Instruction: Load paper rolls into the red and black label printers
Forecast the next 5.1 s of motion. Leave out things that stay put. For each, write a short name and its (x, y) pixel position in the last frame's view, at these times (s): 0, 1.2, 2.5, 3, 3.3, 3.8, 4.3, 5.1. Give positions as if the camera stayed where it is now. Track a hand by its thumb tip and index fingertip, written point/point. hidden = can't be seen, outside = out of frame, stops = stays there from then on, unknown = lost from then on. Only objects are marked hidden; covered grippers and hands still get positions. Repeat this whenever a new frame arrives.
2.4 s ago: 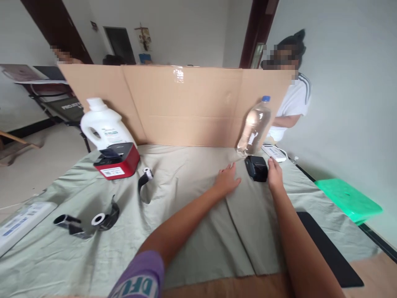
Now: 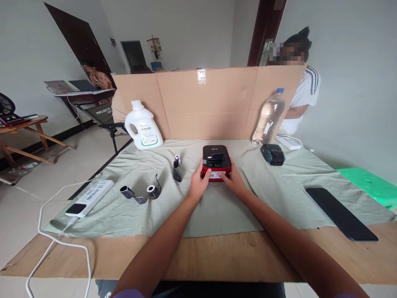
black paper roll with white core: (153, 191) (153, 191) (153, 191) (153, 191) (153, 191) (153, 191) (153, 191) (178, 166)
black paper roll with white core: hidden hidden hidden (209, 148) (186, 148) (163, 170) stops
right hand: (220, 172)/(226, 156) (221, 173)/(227, 156) (217, 159)/(214, 162) (213, 153)/(214, 150) (184, 145)/(185, 144) (167, 170)/(164, 169) (156, 177)/(149, 174) (184, 171)/(181, 161)

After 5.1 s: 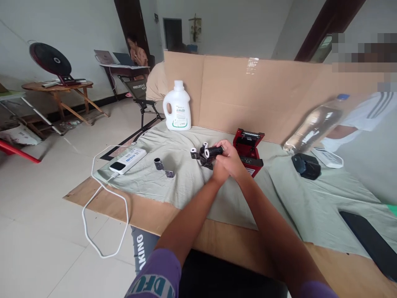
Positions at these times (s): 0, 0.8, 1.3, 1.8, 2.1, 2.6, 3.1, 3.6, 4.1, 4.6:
black paper roll with white core: (213, 152) (233, 149) (233, 151) (230, 151) (233, 154) (246, 143) (246, 153) (243, 158) (244, 160) (245, 162)
right hand: (219, 159)/(219, 148) (241, 155)/(236, 144) (242, 156)/(236, 145) (240, 153)/(236, 147) (241, 156)/(236, 151) (253, 143)/(249, 142) (248, 150)/(247, 150) (244, 153)/(244, 152) (245, 154)/(242, 151) (245, 153)/(246, 154)

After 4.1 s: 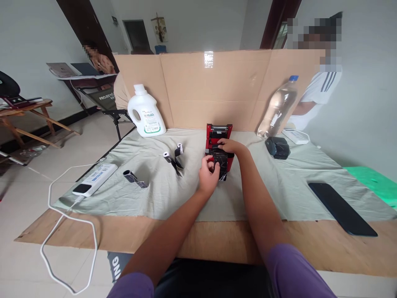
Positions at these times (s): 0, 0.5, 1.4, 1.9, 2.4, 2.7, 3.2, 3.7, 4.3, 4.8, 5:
red label printer: (218, 152) (218, 152) (218, 151) (218, 154) (221, 154) (220, 155) (215, 151) (150, 122) (154, 136) stops
left hand: (217, 163)/(213, 158) (218, 164)/(214, 158) (215, 164)/(214, 159) (204, 154)/(203, 148) (206, 154)/(209, 149) (204, 155)/(208, 150) (209, 154)/(211, 145) (140, 120)/(142, 117) (145, 135)/(147, 131) (193, 159)/(200, 152) (217, 197)/(224, 186)
right hand: (219, 147)/(217, 145) (218, 146)/(220, 147) (230, 148)/(231, 133) (230, 149)/(228, 135) (231, 149)/(227, 136) (229, 150)/(226, 137) (226, 163)/(227, 142) (158, 134)/(162, 114) (157, 141)/(157, 132) (240, 140)/(244, 137) (271, 144)/(288, 140)

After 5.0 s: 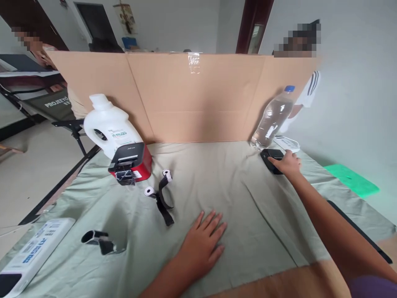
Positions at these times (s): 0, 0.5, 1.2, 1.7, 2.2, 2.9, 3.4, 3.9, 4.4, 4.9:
black label printer: (273, 161) (250, 169) (213, 188) (214, 187) (214, 187) (215, 187) (213, 187) (214, 187) (213, 186) (214, 191)
black paper roll with white core: hidden hidden hidden hidden hidden hidden (212, 178) (211, 178) (211, 173) (207, 171)
left hand: (224, 246)/(230, 227) (225, 252)/(233, 231) (224, 253)/(230, 235) (201, 180)/(201, 176) (203, 183)/(202, 184) (201, 182)/(203, 176) (200, 178)/(202, 170) (201, 177)/(201, 169) (200, 178)/(202, 170) (210, 175)/(212, 161)
right hand: (268, 158)/(284, 153) (240, 166)/(252, 152) (204, 179)/(216, 165) (226, 169)/(220, 168) (227, 168)/(222, 167) (228, 167)/(222, 166) (226, 169)/(220, 167) (217, 174)/(213, 174) (218, 175)/(213, 170) (212, 168)/(207, 169)

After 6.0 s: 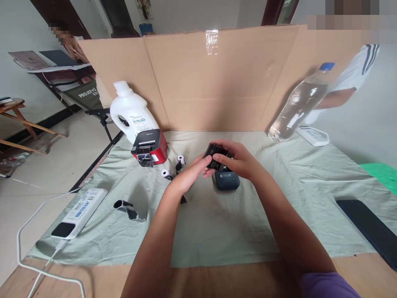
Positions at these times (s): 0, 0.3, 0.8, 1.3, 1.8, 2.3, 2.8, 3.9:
black paper roll with white core: (166, 175) (166, 175) (166, 175) (166, 175) (166, 175) (166, 175) (167, 176) (213, 168)
black paper roll with white core: (215, 156) (213, 159) (208, 162) (206, 156) (177, 152) (145, 187) hidden (145, 188)
left hand: (212, 155)/(218, 161) (219, 176)/(214, 142) (218, 179)/(206, 159) (202, 155)/(208, 150) (184, 159)/(177, 154) (148, 188)/(142, 190) (167, 178)/(172, 174) (219, 173)/(225, 157)
right hand: (213, 155)/(208, 148) (216, 156)/(206, 153) (214, 160)/(205, 151) (211, 158)/(207, 151) (201, 160)/(198, 152) (197, 174)/(196, 171) (197, 173)/(197, 171) (215, 170)/(215, 163)

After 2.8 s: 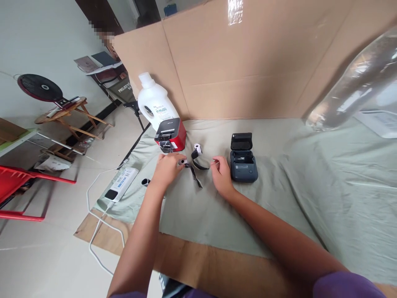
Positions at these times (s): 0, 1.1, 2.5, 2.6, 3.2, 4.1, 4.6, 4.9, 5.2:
black label printer: (243, 163) (243, 163) (243, 163) (243, 163) (243, 163) (230, 163) (230, 165) (229, 164) (227, 167)
black paper roll with white core: (184, 162) (226, 159) (226, 153) (229, 153) (240, 154) (236, 161) hidden hidden hidden
left hand: (183, 164)/(188, 161) (232, 164)/(241, 146) (235, 157)/(224, 145) (236, 158)/(225, 146) (246, 176)/(240, 165) (247, 179)/(247, 180) (247, 185)/(250, 183) stops
right hand: (212, 162)/(212, 160) (228, 160)/(229, 153) (232, 154)/(232, 154) (232, 156)/(233, 156) (248, 153)/(241, 149) (243, 142)/(243, 131) (244, 159)/(242, 156) (241, 160)/(239, 151) (241, 160)/(243, 148)

